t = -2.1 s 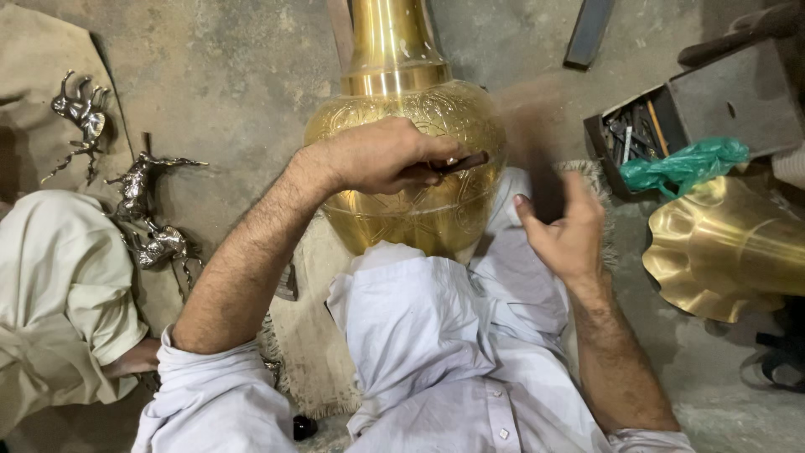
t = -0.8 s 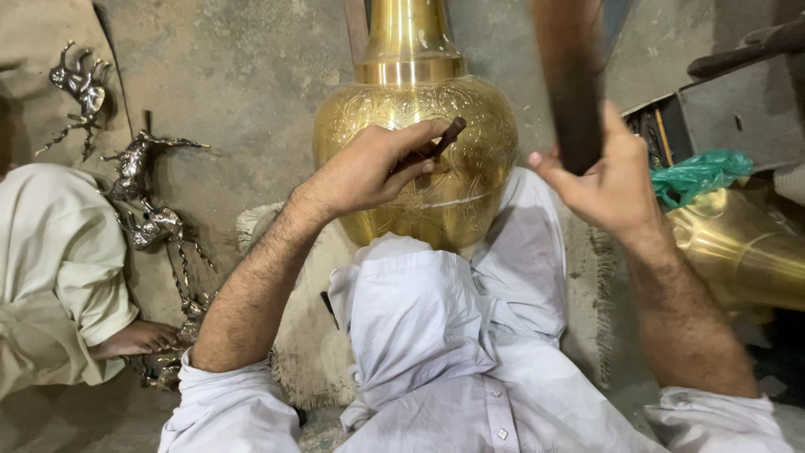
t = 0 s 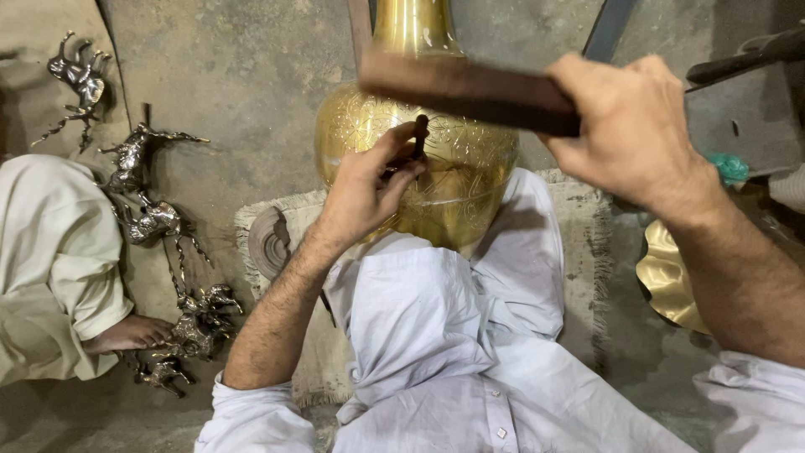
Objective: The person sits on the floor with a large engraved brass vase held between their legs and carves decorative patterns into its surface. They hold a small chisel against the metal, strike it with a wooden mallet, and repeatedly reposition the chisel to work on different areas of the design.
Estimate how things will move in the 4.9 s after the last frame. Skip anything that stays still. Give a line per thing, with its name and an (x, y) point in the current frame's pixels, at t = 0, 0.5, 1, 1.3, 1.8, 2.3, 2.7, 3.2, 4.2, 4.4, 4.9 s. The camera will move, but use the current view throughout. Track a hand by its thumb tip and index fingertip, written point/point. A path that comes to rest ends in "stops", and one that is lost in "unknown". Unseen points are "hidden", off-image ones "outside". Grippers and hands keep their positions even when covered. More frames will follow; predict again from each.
small dark metal chisel: (419, 141) (412, 145) (410, 152) (411, 156) (418, 153) (428, 165) (421, 136) (486, 178) (485, 184) (485, 180) (478, 169)
flat wooden mallet stick: (503, 98) (476, 74) (462, 95) (454, 113) (459, 98) (468, 134) (550, 114) (512, 204) (580, 206) (599, 196) (545, 187)
left hand: (417, 168)/(416, 128) (412, 172)/(405, 131) (408, 178)/(409, 141) (409, 179)/(400, 134) (414, 181)/(416, 150) (416, 188)/(429, 155) (429, 163)/(436, 119) (463, 184)/(495, 182) (457, 192)/(489, 183) (456, 192)/(491, 177) (454, 183)/(469, 173)
right hand: (544, 123)/(555, 100) (527, 118)/(537, 74) (531, 131)/(530, 85) (526, 119)/(522, 89) (516, 125)/(519, 91) (535, 133)/(537, 111) (527, 168)/(558, 142) (486, 240)/(507, 225) (518, 212)/(525, 221) (523, 208)/(535, 211) (524, 212)/(545, 197)

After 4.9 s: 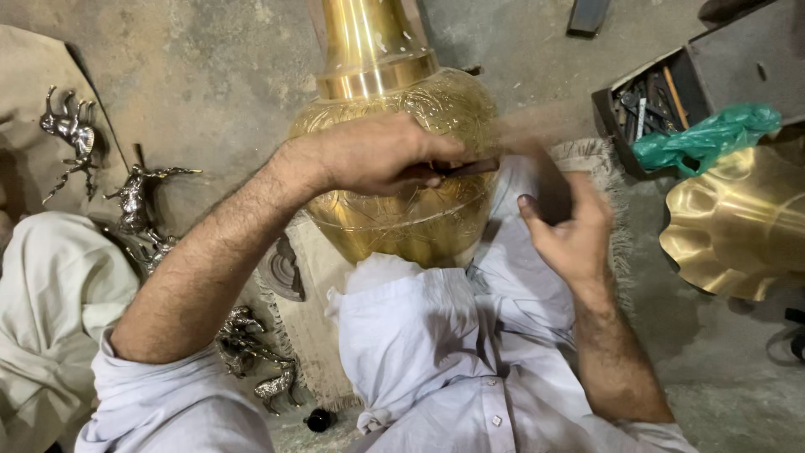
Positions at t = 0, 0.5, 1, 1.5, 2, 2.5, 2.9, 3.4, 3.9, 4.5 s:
small dark metal chisel: (465, 169) (457, 162) (444, 145) (434, 137) (420, 133) (405, 132) (395, 136) (391, 142) (398, 145) (419, 148)
flat wooden mallet stick: (543, 174) (532, 162) (552, 119) (581, 85) (579, 51) (522, 53) (483, 34) (431, 56) (455, 87) (492, 72)
left hand: (441, 188)/(457, 173) (437, 180)/(453, 163) (426, 173)/(448, 135) (424, 167)/(438, 120) (419, 163)/(423, 115) (410, 165)/(398, 122) (405, 171)/(387, 126) (406, 170)/(382, 132) (411, 171)/(394, 142) (417, 179)/(413, 134)
right hand: (524, 203)/(545, 185) (528, 197)/(548, 183) (540, 174)/(565, 157) (551, 143)/(573, 108) (557, 119)/(573, 90) (526, 101)/(547, 45) (486, 83)/(477, 2) (493, 91)/(489, 34) (507, 80)/(497, 56) (511, 121)/(526, 73)

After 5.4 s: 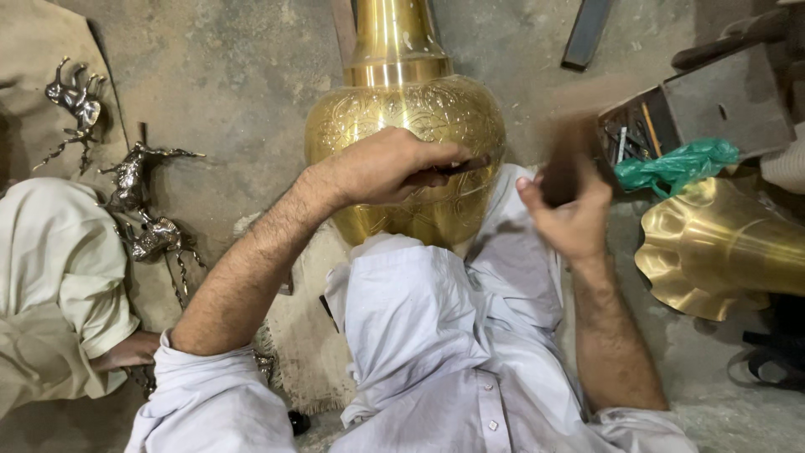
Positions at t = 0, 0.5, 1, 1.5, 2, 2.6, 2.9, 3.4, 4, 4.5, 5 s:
small dark metal chisel: (460, 167) (459, 173) (459, 180) (456, 182) (444, 182) (399, 128) (391, 117) (460, 147) (466, 189) (469, 186) (468, 173)
flat wooden mallet stick: (569, 154) (526, 173) (580, 177) (578, 181) (508, 180) (587, 160) (580, 182) (508, 180) (531, 216) (542, 211) (602, 184)
left hand: (439, 189)/(466, 159) (441, 191)/(469, 160) (446, 196)/(471, 172) (439, 198)/(464, 173) (436, 198)/(465, 181) (398, 153)/(402, 113) (400, 148)/(394, 104) (444, 166)/(473, 137) (444, 199)/(468, 194) (445, 194)/(477, 186) (444, 183)/(473, 169)
right hand: (520, 172)/(542, 164) (519, 191)/(538, 174) (524, 187)/(544, 178) (514, 194)/(535, 182) (514, 204)/(524, 186) (528, 199)/(548, 185) (517, 214)/(535, 200) (491, 215)/(513, 199) (525, 215)/(540, 203) (513, 210)/(539, 204) (534, 193)/(548, 198)

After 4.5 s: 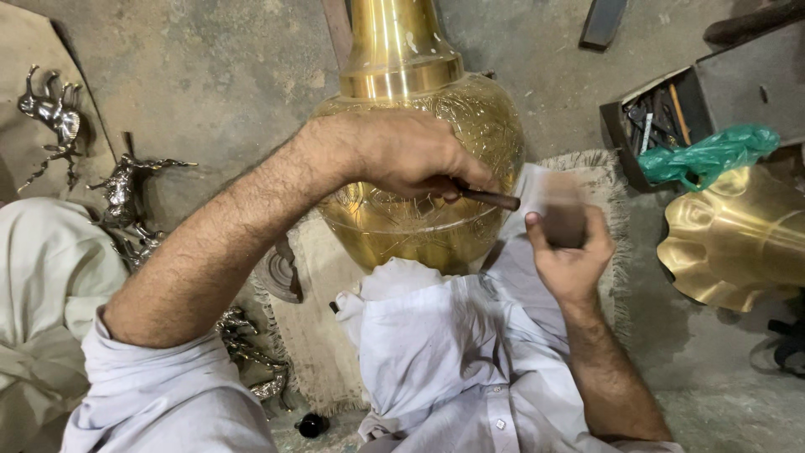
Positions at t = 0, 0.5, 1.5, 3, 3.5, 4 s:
small dark metal chisel: (484, 196) (483, 181) (450, 133) (377, 153) (393, 131) (433, 124)
flat wooden mallet stick: (562, 214) (629, 185) (548, 103) hidden (450, 57) (505, 77)
left hand: (458, 208)/(493, 196) (456, 194)/(487, 176) (436, 164)/(454, 116) (397, 168)/(369, 145) (409, 156)/(391, 122) (428, 161)/(430, 118)
right hand: (529, 213)/(559, 206) (553, 196)/(569, 201) (547, 142)/(574, 111) unknown

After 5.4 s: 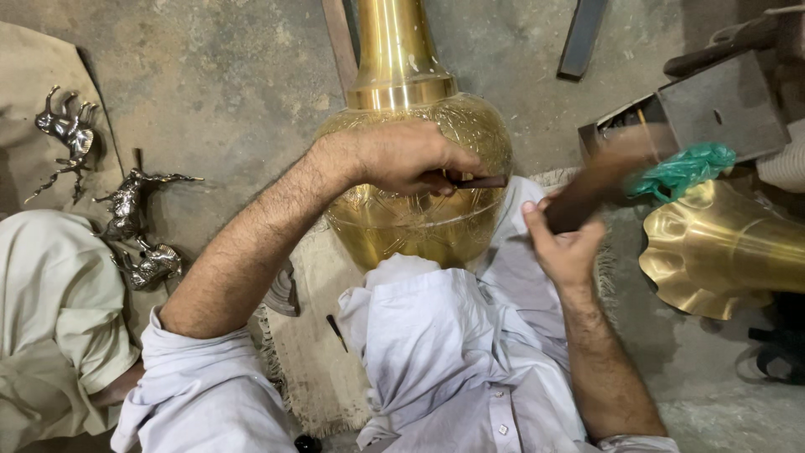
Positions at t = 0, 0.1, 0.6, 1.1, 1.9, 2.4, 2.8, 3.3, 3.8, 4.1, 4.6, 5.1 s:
small dark metal chisel: (475, 182) (475, 181) (454, 151) (415, 144) (417, 145) (403, 153) (403, 166) (397, 162) (405, 148) (419, 148) (437, 140) (467, 152)
flat wooden mallet stick: (599, 182) (543, 188) (588, 95) (467, 88) (456, 81) (476, 91) (491, 117) (402, 81) (422, 67) (455, 94) (521, 68) (564, 103)
left hand: (451, 199)/(468, 184) (452, 197)/(472, 181) (438, 180)/(461, 139) (420, 174)/(410, 139) (422, 177)/(412, 143) (413, 180)/(397, 148) (420, 178)/(403, 156) (414, 181)/(393, 158) (418, 175)/(406, 152) (426, 173)/(414, 141) (436, 172)/(433, 128) (451, 180)/(471, 141)
right hand: (529, 195)/(549, 185) (521, 197)/(539, 187) (522, 157)/(547, 126) (499, 107)/(518, 72) (503, 104)/(507, 68) (529, 102)/(519, 71) (533, 123)/(530, 95) (489, 94)/(471, 61) (478, 94)/(472, 42) (502, 97)/(494, 59) (509, 117)/(514, 80) (531, 151)/(551, 144)

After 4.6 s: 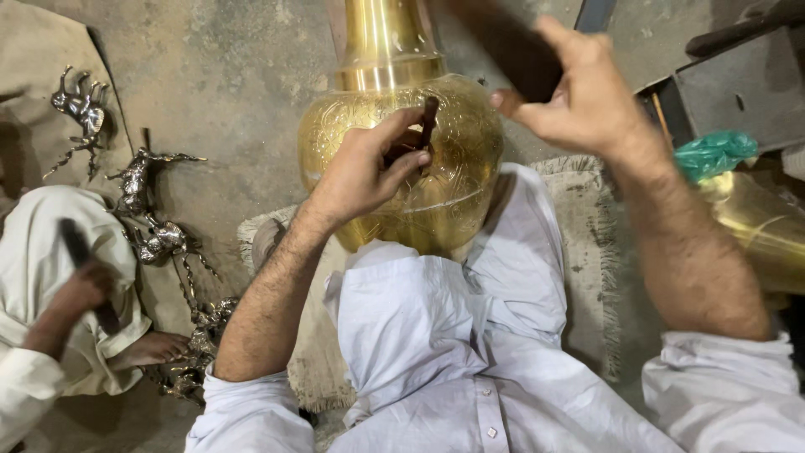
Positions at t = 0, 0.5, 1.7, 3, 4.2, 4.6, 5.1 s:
small dark metal chisel: (426, 125) (457, 137) (461, 140) (463, 140) (390, 144) (398, 140) (441, 141)
flat wooden mallet stick: (513, 48) (561, 87) (503, 160) (604, 104) hidden (429, 48) (512, 108)
left hand: (424, 158)/(423, 112) (440, 166)/(462, 126) (440, 164)/(462, 135) (444, 165)/(470, 133) (401, 168)/(386, 141) (406, 169)/(391, 142) (430, 166)/(441, 124)
right hand: (500, 101)/(506, 61) (524, 137)/(546, 130) (494, 195)/(517, 171) (523, 155)/(544, 131) unknown

